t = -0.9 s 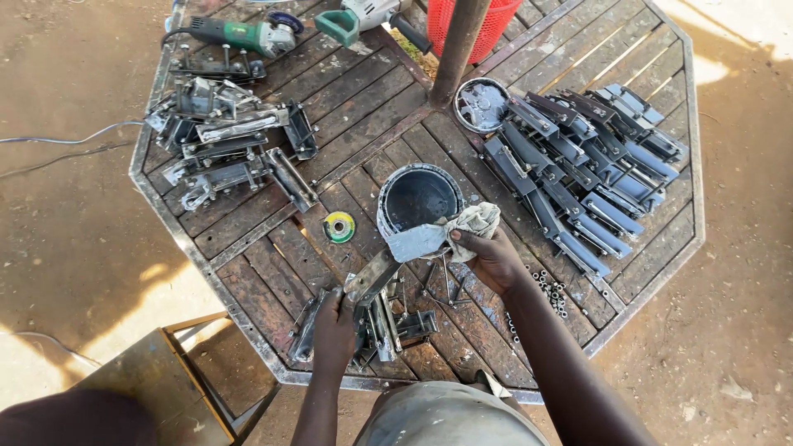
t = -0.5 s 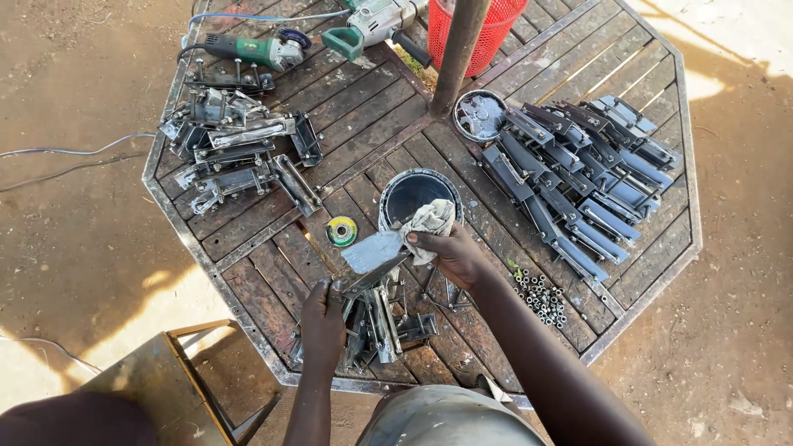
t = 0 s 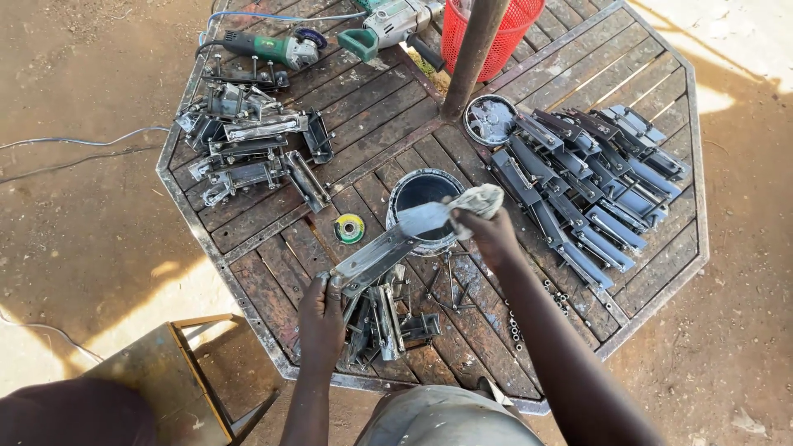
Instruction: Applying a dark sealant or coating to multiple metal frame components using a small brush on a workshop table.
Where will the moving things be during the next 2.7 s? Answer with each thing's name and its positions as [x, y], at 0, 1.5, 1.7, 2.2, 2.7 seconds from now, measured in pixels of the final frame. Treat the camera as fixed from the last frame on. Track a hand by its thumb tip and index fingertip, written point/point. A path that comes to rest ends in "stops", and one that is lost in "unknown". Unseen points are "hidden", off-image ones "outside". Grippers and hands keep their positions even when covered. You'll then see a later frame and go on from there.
metal frame component: [374, 259] [413, 225] [413, 219] [414, 220] [429, 216]
flat brush with rag-wrapped handle: [446, 213] [499, 188] [495, 187] [474, 194] [462, 211]
left hand: [336, 285]/[328, 273] [368, 241]/[381, 258] [371, 236]/[383, 256] [381, 229]/[393, 248] [397, 237]/[393, 251]
right hand: [453, 217]/[452, 208] [493, 192]/[508, 185] [491, 191]/[505, 184] [479, 198]/[490, 191] [473, 201]/[475, 198]

